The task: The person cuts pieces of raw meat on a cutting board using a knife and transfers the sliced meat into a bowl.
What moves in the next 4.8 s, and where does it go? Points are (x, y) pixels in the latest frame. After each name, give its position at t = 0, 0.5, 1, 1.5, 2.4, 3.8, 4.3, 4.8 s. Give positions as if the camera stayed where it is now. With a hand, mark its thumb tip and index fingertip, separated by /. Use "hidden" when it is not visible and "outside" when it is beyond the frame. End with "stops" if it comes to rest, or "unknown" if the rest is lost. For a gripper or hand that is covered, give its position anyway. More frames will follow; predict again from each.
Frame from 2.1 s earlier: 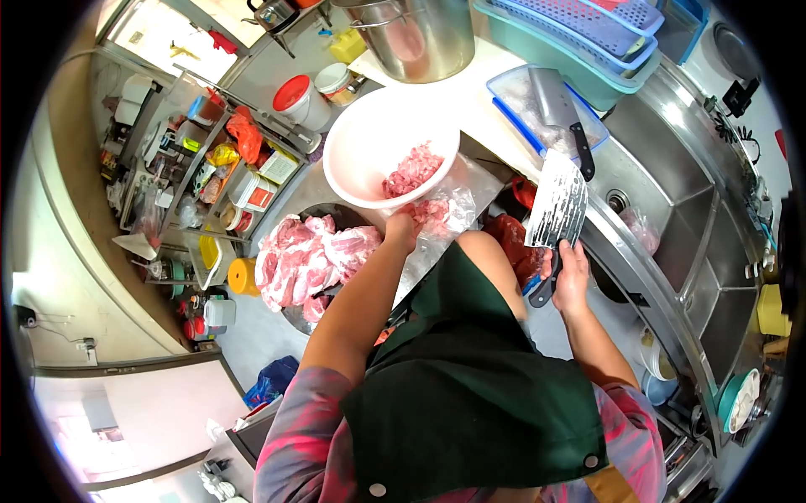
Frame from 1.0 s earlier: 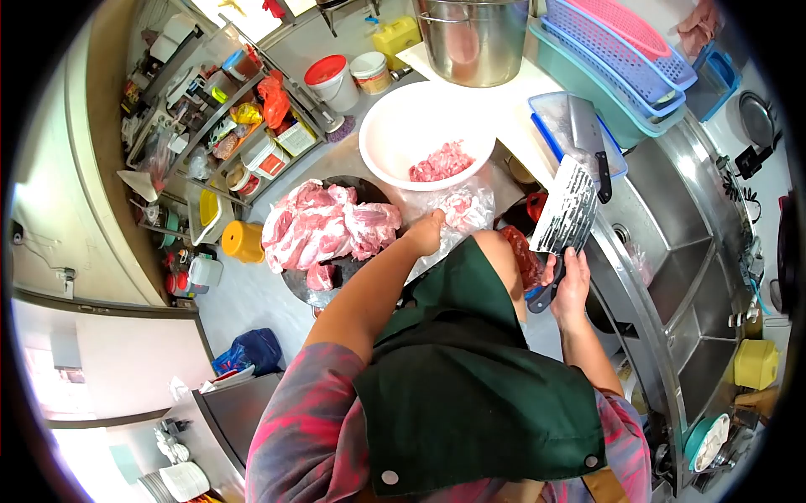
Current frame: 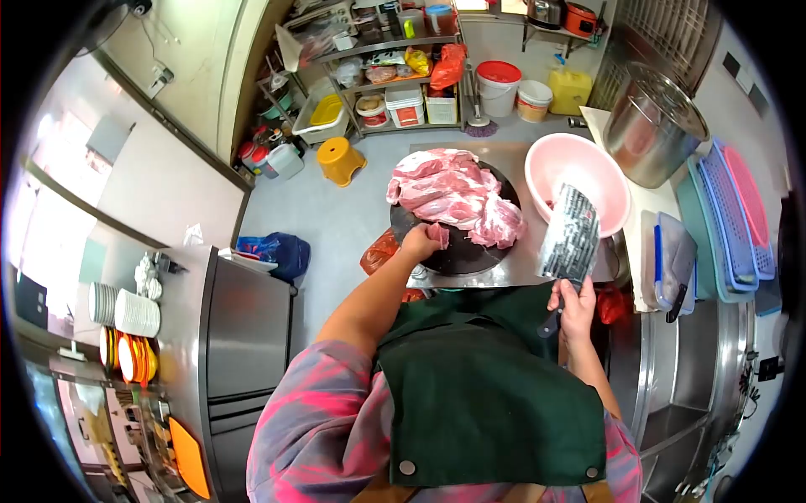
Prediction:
cleaver with black handle: (569, 241) (481, 246) (458, 243) (477, 236) (440, 262) (434, 247) (411, 234) (432, 246)
small piece of raw pork: (436, 235) (431, 248) (434, 246) (433, 232) (427, 249) (423, 251) (417, 249) (423, 253)
left hand: (439, 246)/(430, 233) (416, 264)/(427, 251) (431, 248)/(435, 230) (422, 234)/(431, 221) (424, 268)/(432, 253) (422, 266)/(432, 252) (422, 270)/(433, 258) (422, 263)/(434, 253)
right hand: (563, 280)/(564, 274) (487, 277)/(496, 254) (471, 260)/(473, 257) (492, 261)/(492, 258) (450, 283)/(459, 281) (447, 262)/(454, 259) (420, 244)/(430, 246) (442, 264)/(450, 266)

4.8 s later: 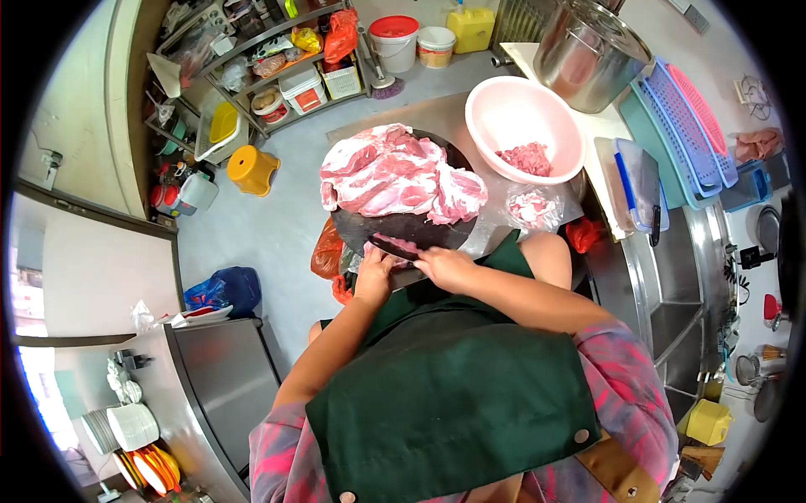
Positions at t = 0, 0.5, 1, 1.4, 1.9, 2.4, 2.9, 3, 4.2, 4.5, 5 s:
cleaver with black handle: (397, 248) (409, 259) (378, 228) (425, 227) (426, 224) (390, 239) (357, 235) (366, 217) (356, 228) (402, 260) (394, 252)
right hand: (416, 265)/(423, 262) (435, 274)/(438, 270) (395, 241)/(406, 240) (443, 239)/(442, 236) (444, 240)/(443, 230) (405, 241)/(408, 242) (373, 238)/(386, 243) (382, 218)/(391, 230) (371, 229)/(380, 237) (425, 279)/(428, 273) (414, 260)/(416, 259)

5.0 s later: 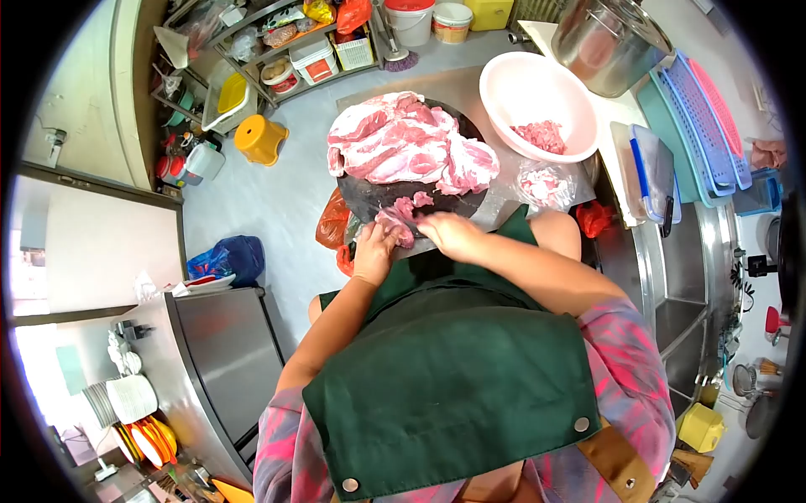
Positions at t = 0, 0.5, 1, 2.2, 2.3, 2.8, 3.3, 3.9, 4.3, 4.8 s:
cleaver with black handle: (401, 220) (370, 176) (373, 214) (401, 225) (378, 220) (421, 173) (429, 200) (402, 219) (373, 192) (363, 194)
small piece of raw pork: (397, 233) (394, 230) (391, 236) (396, 237) (397, 240) (388, 206) (393, 217) (393, 216) (394, 218) (396, 222)
left hand: (391, 246)/(399, 231) (384, 243)/(394, 227) (389, 242)/(396, 228) (387, 246)/(392, 232) (391, 250)/(396, 237) (378, 207)/(387, 202) (373, 234)/(390, 212) (392, 229)/(394, 218) (393, 232)/(396, 220) (396, 235)/(400, 222)
right hand: (420, 229)/(423, 228) (393, 185)/(396, 191) (392, 226)/(402, 229) (420, 225)/(429, 229) (399, 226)/(407, 228) (449, 185)/(451, 195) (453, 206)/(459, 214) (420, 241)/(429, 231) (392, 201)/(397, 202) (383, 198)/(396, 204)

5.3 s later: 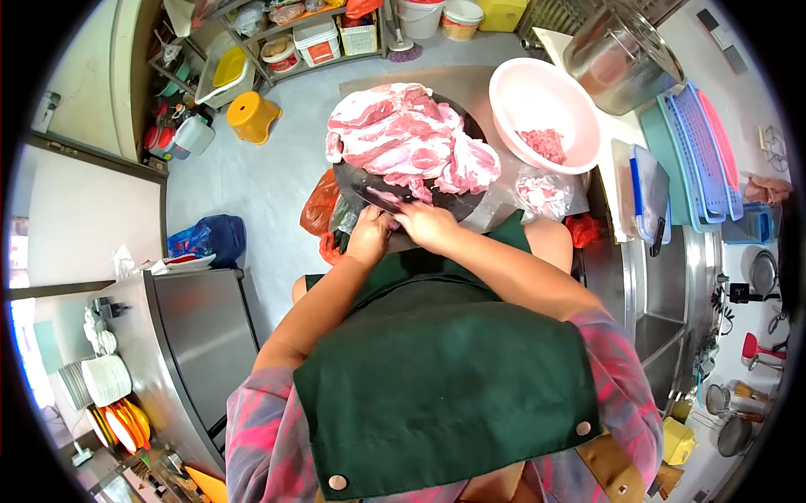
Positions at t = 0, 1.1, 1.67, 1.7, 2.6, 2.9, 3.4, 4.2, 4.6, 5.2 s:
cleaver with black handle: (380, 201) (405, 221) (372, 168) (381, 166) (407, 221) (361, 187) (406, 214) (409, 202) (367, 203) (427, 168)
left hand: (389, 228)/(395, 216) (388, 237)/(395, 221) (388, 234)/(397, 223) (388, 233)/(396, 223) (389, 235)/(397, 224) (391, 233)/(398, 225) (388, 234)/(396, 223) (386, 230)/(393, 224) (388, 228)/(388, 217) (382, 194)/(374, 193)
right hand: (397, 218)/(406, 212) (431, 230)/(435, 229) (396, 183)/(401, 191) (406, 177)/(408, 187) (431, 241)/(440, 244) (380, 194)/(387, 200) (425, 224)/(429, 226) (431, 211)/(434, 217) (387, 212)/(390, 214) (456, 189)/(452, 196)

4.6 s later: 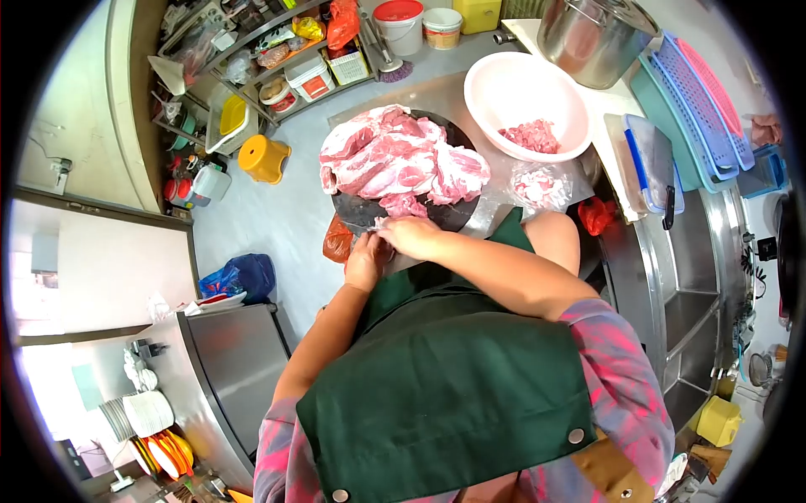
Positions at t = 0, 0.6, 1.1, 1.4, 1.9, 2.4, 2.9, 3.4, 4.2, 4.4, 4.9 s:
cleaver with black handle: (361, 228) (406, 186) (407, 213) (400, 232) (359, 211) (391, 228) (405, 241) (390, 223) (411, 235) (390, 235) (390, 229)
left hand: (387, 248)/(385, 238) (375, 217)/(367, 217) (376, 254)/(380, 239) (378, 240)/(385, 230) (385, 247)/(390, 236) (391, 247)/(393, 245) (391, 248)/(395, 244) (388, 248)/(387, 241) (379, 245)/(381, 239) (385, 241)/(386, 236) (385, 242)/(387, 235)
right hand: (380, 233)/(386, 235) (437, 200)/(437, 207) (425, 217)/(431, 226) (419, 236)/(429, 240) (378, 213)/(385, 216) (400, 238)/(409, 237) (432, 246)/(443, 249) (415, 220)/(426, 224) (433, 233)/(444, 240) (414, 233)/(428, 237) (406, 227)/(418, 231)

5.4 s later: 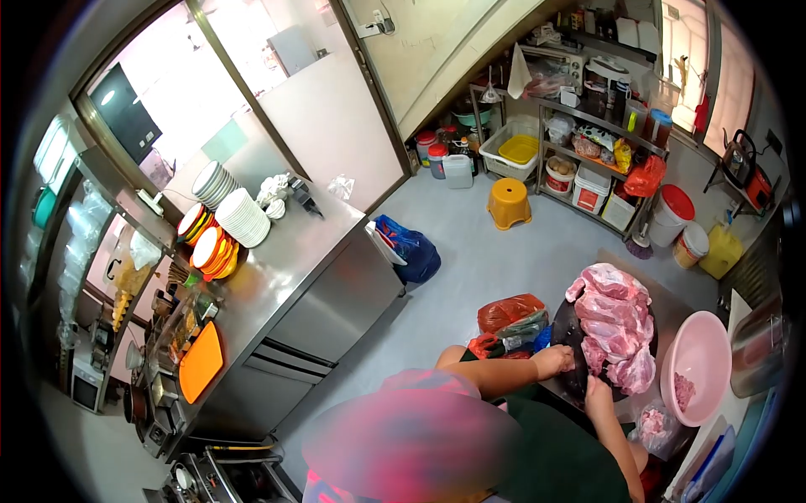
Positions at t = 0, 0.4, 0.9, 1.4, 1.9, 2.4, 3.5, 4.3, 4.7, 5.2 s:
cleaver with black handle: (579, 365) (586, 365) (581, 346) (611, 360) (587, 373) (588, 368) (574, 337) (599, 367) (598, 371) (595, 372)
left hand: (566, 370)/(569, 369) (569, 366)/(572, 364) (569, 366)/(571, 364) (569, 364)/(578, 359) (570, 363)/(573, 363) (572, 363)/(573, 361) (561, 368)/(567, 363) (565, 345)/(568, 335) (572, 357)/(576, 354) (568, 358)/(571, 357)
right hand: (591, 375)/(588, 385) (601, 377)/(594, 393) (590, 354)/(583, 365) (625, 374)/(614, 388) (597, 383)/(591, 394) (596, 379)/(586, 399) (577, 354)/(574, 357) (611, 379)/(604, 392) stops

